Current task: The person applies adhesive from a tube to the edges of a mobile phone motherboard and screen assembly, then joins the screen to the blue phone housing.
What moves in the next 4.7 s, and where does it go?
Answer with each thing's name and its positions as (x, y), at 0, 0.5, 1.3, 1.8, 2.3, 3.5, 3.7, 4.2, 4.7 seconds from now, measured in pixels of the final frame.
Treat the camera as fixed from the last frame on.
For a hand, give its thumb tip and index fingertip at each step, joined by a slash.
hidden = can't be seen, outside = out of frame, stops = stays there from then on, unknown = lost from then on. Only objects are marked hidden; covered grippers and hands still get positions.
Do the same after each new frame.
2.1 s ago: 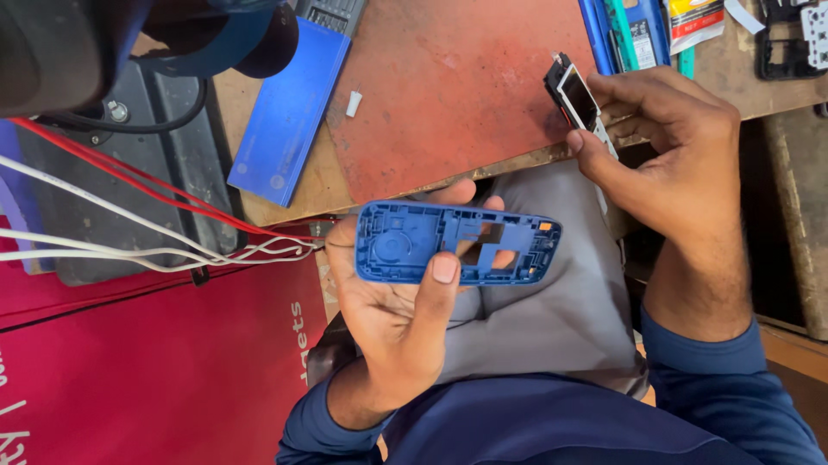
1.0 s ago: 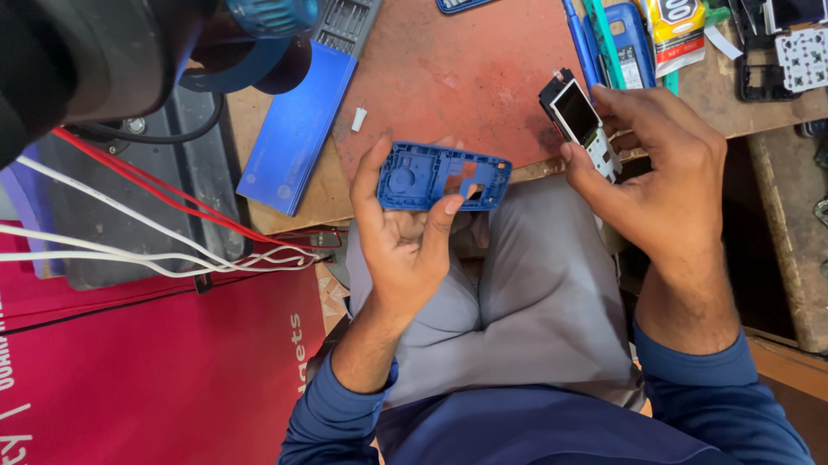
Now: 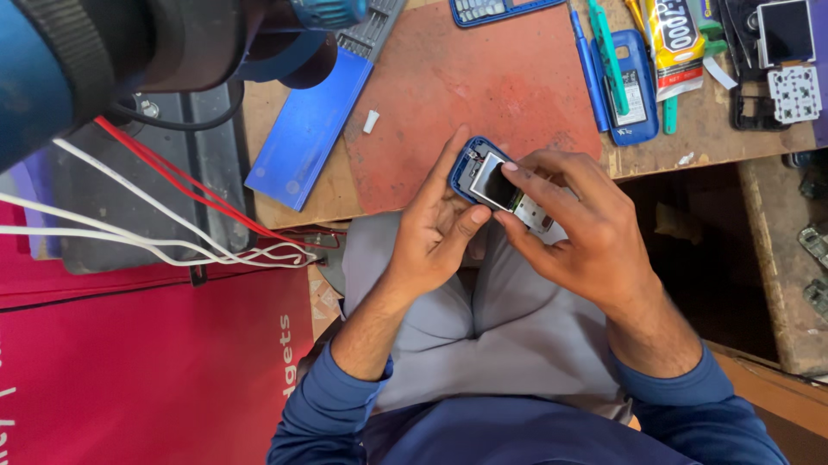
blue phone housing: (498, 194) (496, 197) (477, 200) (509, 251) (509, 239) (531, 292) (528, 299) (474, 220) (427, 190)
phone motherboard with screen: (510, 195) (510, 197) (480, 201) (510, 253) (516, 239) hidden hidden (475, 217) (428, 190)
left hand: (485, 210)/(459, 131) (487, 210)/(462, 134) (471, 214)/(419, 153) (495, 232)/(522, 210) (513, 241)/(520, 207) (511, 276)/(527, 259) (522, 288)/(528, 269) (472, 214)/(477, 188) (427, 167)/(439, 145)
right hand: (504, 216)/(509, 163) (501, 224)/(506, 169) (533, 247)/(525, 187) (549, 227)/(531, 199) (539, 213)/(547, 199) (516, 306)/(543, 291) (515, 320)/(547, 301) (631, 240)/(632, 231) (620, 134)/(628, 110)

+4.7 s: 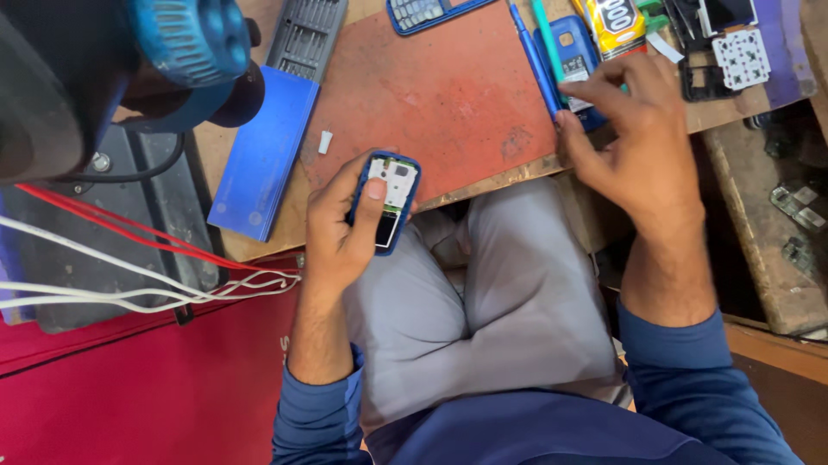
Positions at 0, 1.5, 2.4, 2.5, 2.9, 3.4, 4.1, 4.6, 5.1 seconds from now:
blue phone housing: (386, 203) (422, 222) (445, 255) (445, 255) (442, 250) (450, 251) (443, 272) (448, 255) (368, 183)
phone motherboard with screen: (387, 203) (422, 225) hidden hidden hidden (454, 247) (447, 269) (450, 255) hidden
craft knife with metal handle: hidden hidden (512, 244) (512, 242) (508, 239) (512, 211) (583, 172) (577, 181) (587, 178)
left hand: (381, 181)/(393, 156) (413, 222)/(415, 191) (439, 255)/(432, 225) (439, 255)/(431, 224) (434, 254)/(430, 217) (448, 241)/(450, 218) (441, 255)/(452, 238) (437, 255)/(435, 220) (370, 203)/(377, 159)

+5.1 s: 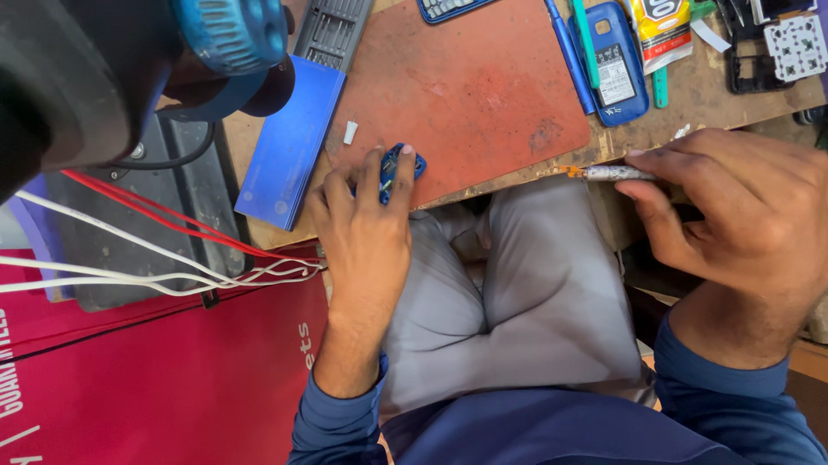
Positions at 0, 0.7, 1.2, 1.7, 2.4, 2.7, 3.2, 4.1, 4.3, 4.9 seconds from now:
blue phone housing: (393, 174) (383, 168) (459, 237) (493, 250) (482, 244) (488, 239) (497, 234) (497, 235) (501, 232) (515, 236)
phone motherboard with screen: hidden hidden (459, 237) (493, 250) (491, 242) (497, 237) (499, 234) (497, 238) (499, 242) (506, 253)
craft knife with metal handle: (624, 172) (619, 175) (666, 26) (686, 36) (718, 53) stops
left hand: (395, 195)/(403, 150) (392, 184)/(395, 141) (459, 210)/(462, 176) (486, 215)/(510, 197) (495, 234)/(496, 191) (499, 237)/(496, 192) (502, 237)/(499, 192) (504, 240)/(503, 198) (506, 241)/(506, 198) (509, 249)/(508, 210)
right hand: (623, 177)/(648, 160) (626, 179)/(646, 160) (703, 104)/(680, 76) (732, 84)/(722, 38) (502, 230)/(521, 218) (508, 218)/(527, 213) (521, 219)/(533, 210) (512, 215)/(529, 208) (511, 217)/(533, 207) (530, 234)/(530, 212)

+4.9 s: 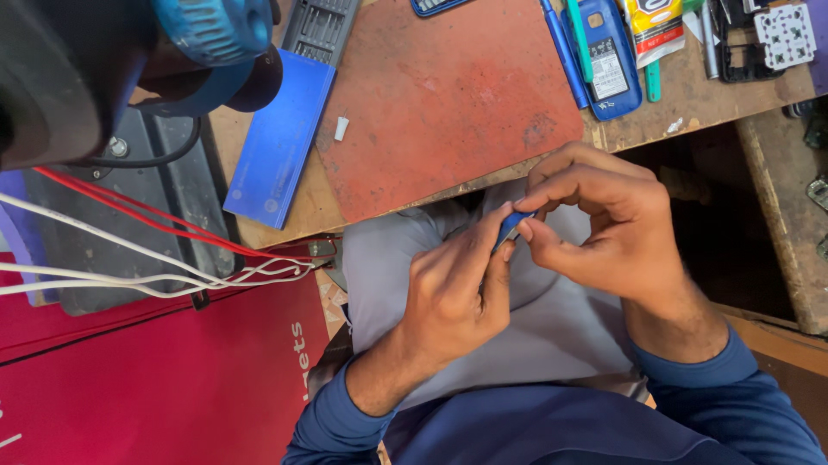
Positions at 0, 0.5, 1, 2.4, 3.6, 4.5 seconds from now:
blue phone housing: (510, 230) (503, 256) (484, 252) (457, 192) (479, 211) (482, 201)
phone motherboard with screen: (501, 247) (507, 256) (489, 252) (461, 198) (479, 215) (480, 206)
left hand: (503, 244)/(503, 204) (510, 252)/(510, 216) (492, 241)/(496, 201) (462, 222)/(455, 171) (469, 212)/(476, 173) (484, 222)/(448, 163)
right hand: (524, 229)/(524, 206) (527, 243)/(527, 219) (517, 238)/(507, 210) (497, 222)/(501, 219) (507, 193)/(504, 196) (507, 186)/(518, 193)

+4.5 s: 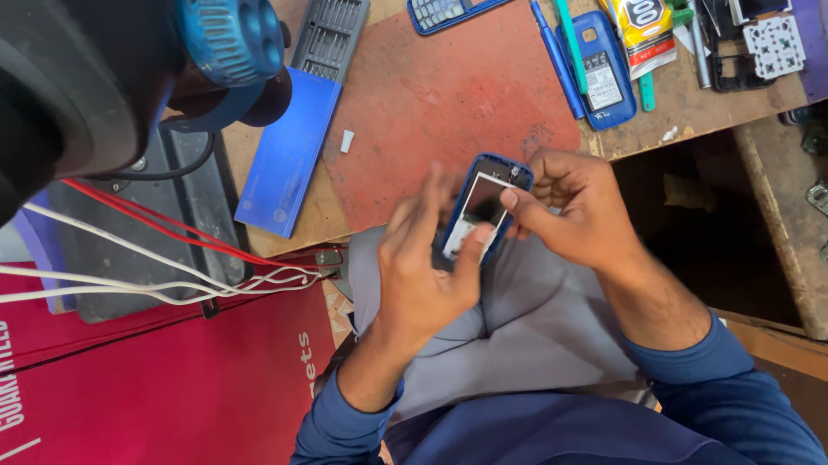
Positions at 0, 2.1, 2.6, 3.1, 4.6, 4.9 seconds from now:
blue phone housing: (484, 209) (425, 183) (453, 188) (454, 187) (438, 188) (436, 184)
phone motherboard with screen: (481, 214) (437, 196) hidden hidden (449, 199) (447, 196)
small red SIM card: hidden hidden (454, 205) hidden (435, 214) (433, 210)
left hand: (485, 230)/(450, 173) (393, 202)/(439, 162) (423, 206)/(446, 184) (422, 206)/(447, 182) (407, 209)/(443, 180) (406, 201)/(442, 177)
right hand: (508, 195)/(519, 201) (502, 29)/(520, 15) (466, 198)/(462, 188) (453, 201)/(460, 186) (566, 145)/(551, 131) (702, 68)/(682, 44)

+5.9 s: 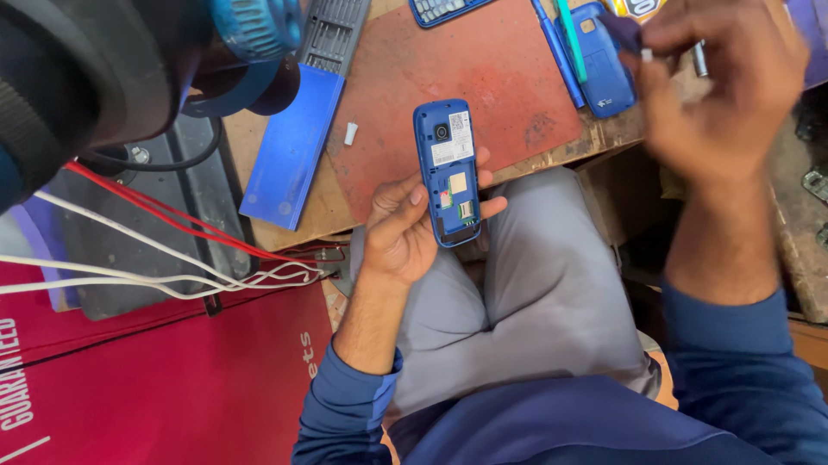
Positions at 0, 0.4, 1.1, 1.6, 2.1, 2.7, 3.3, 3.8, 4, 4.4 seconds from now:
blue phone housing: (448, 173) (450, 173) (463, 175) (470, 183) (474, 190) (476, 161) (480, 162) (478, 159) (477, 163) (477, 168)
phone motherboard with screen: (457, 185) hidden hidden hidden hidden (478, 166) (482, 166) (479, 163) (479, 165) (479, 172)
black phone battery with white label: (622, 34) (470, 179) (476, 190) (496, 204) (485, 209) hidden hidden hidden hidden hidden
left hand: (420, 192)/(454, 170) (422, 193)/(445, 170) (434, 188)/(463, 166) (443, 201)/(464, 174) (446, 213)/(464, 186) (465, 206)/(435, 149) (483, 210)/(484, 162) (488, 213)/(487, 165) (480, 211)/(483, 167) (476, 202)/(484, 175)
right hand: (617, 71)/(638, 53) (477, 225)/(477, 191) (478, 217)/(479, 158) (503, 216)/(513, 176) (487, 207)/(491, 188) (501, 196)/(473, 172) (504, 195)/(481, 177) (505, 192)/(484, 174) (503, 197)/(481, 176) (502, 203)/(479, 179)

